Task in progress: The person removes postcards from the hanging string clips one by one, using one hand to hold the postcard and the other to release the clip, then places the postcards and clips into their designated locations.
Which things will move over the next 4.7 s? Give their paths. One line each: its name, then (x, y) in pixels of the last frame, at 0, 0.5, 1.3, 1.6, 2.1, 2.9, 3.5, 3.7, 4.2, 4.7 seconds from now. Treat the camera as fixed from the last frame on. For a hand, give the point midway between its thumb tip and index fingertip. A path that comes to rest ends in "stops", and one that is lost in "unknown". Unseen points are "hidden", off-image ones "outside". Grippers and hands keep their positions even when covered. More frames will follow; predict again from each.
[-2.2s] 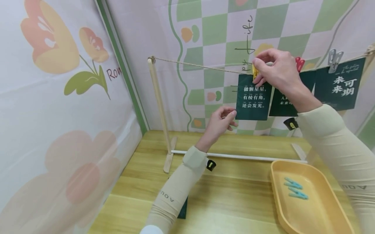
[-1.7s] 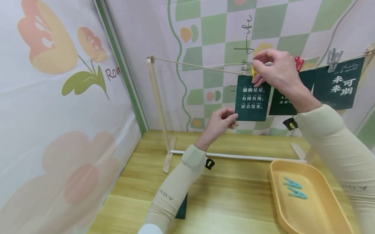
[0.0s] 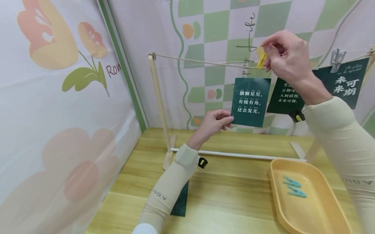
green postcard with three lines of text: (250, 102) (246, 104) (240, 112) (234, 116) (224, 121) (209, 135) (205, 147) (202, 150) (197, 162) (190, 167)
yellow clothespin: (262, 60) (268, 55) (276, 81) (284, 94) (291, 117) (286, 156) (284, 171) (284, 175) (285, 181) (286, 188)
left hand: (242, 118) (238, 121) (232, 128) (227, 131) (219, 136) (206, 150) (199, 161) (196, 164) (189, 175) (182, 181)
right hand: (271, 47) (277, 48) (287, 77) (295, 90) (301, 115) (291, 150) (286, 165) (287, 169) (285, 175) (286, 184)

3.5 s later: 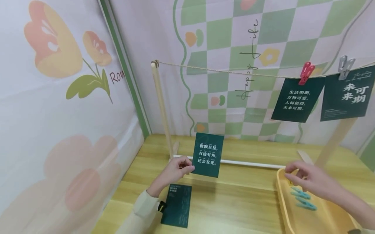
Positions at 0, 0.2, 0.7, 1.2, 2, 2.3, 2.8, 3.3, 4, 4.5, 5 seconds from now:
green postcard with three lines of text: (207, 155) (205, 159) (198, 173) (190, 177) (183, 185) (181, 190) (178, 198) (178, 201) (180, 203) (177, 212) (177, 212)
yellow clothespin: (291, 181) (291, 185) (292, 192) (294, 200) (295, 205) hidden hidden hidden (304, 214) stops
left hand: (201, 169) (198, 172) (191, 183) (184, 189) (179, 198) (176, 204) (172, 210) (172, 213) (173, 214) (174, 195) (180, 168)
right hand: (293, 174) (294, 179) (292, 186) (294, 195) (301, 207) (303, 209) (303, 209) (302, 208) (296, 191) (289, 163) (300, 128)

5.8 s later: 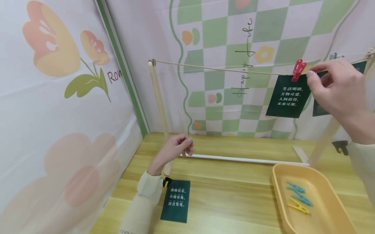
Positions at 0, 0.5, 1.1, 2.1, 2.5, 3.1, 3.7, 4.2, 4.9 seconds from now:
green postcard with four lines of text: (290, 96) (290, 96) (290, 96) (290, 96) (290, 96) (292, 102) (292, 102) (290, 102) (280, 101)
left hand: (201, 144) (218, 135) (239, 120) (259, 105) (272, 102) (282, 102) (281, 103) (280, 104) (271, 107)
right hand: (321, 73) (314, 64) (308, 61) (301, 63) (300, 64) (302, 66) (303, 68) (308, 58) (311, 65)

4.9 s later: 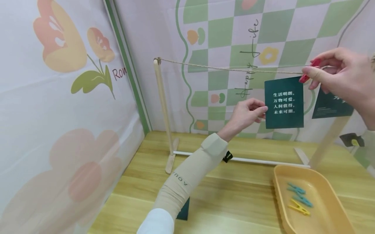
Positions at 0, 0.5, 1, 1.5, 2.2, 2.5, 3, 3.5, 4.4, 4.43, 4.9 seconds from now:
green postcard with four lines of text: (284, 103) (273, 107) (264, 112) (250, 117) (237, 128) (230, 133) (215, 140) (201, 159) (185, 173) (184, 174) (179, 184)
red clothespin: (308, 72) (306, 88) (301, 97) (297, 119) (289, 148) (291, 162) (295, 181) (300, 202) (303, 214) stops
left hand: (274, 108) (263, 112) (253, 117) (241, 123) (229, 134) (223, 140) (209, 148) (195, 163) (180, 177) (179, 178) (174, 186)
right hand: (316, 68) (312, 84) (306, 97) (301, 119) (290, 153) (292, 165) (295, 188) (301, 206) (311, 221) stops

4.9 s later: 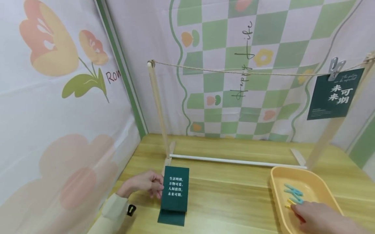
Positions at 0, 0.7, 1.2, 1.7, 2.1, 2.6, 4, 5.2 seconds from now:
green postcard with four lines of text: (175, 189) (173, 197) (173, 200) (173, 201) (168, 194) stops
red clothespin: (301, 218) (309, 225) stops
left hand: (170, 190) (168, 198) (170, 200) (171, 198) (177, 180) (188, 161) (235, 136) (272, 124)
right hand: (310, 221) (304, 208) (299, 196) (293, 190) (294, 175) (326, 141) (357, 54) (346, 52)

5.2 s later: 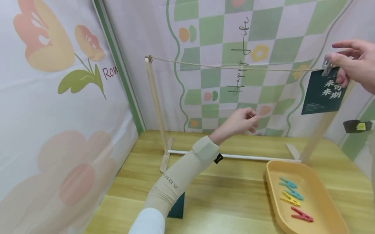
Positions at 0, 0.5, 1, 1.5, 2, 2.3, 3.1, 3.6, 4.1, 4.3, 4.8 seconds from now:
green postcard with four large characters: (325, 91) (325, 91) (325, 91) (326, 94) (325, 94) (325, 95) (322, 95) (314, 96) (297, 95) (289, 95) (275, 104)
gray clothespin: (328, 65) (328, 64) (330, 64) (330, 64) (330, 64) (330, 65) (334, 54) (332, 56) (330, 70) (329, 78) (316, 103)
left hand: (268, 119) (289, 116) (299, 114) (309, 113) (312, 114) (309, 115) (304, 116) (299, 118) (282, 119) (276, 119) (262, 126)
right hand: (339, 49) (338, 53) (341, 52) (341, 53) (340, 53) (337, 54) (350, 39) (344, 42) (342, 53) (340, 62) (315, 93)

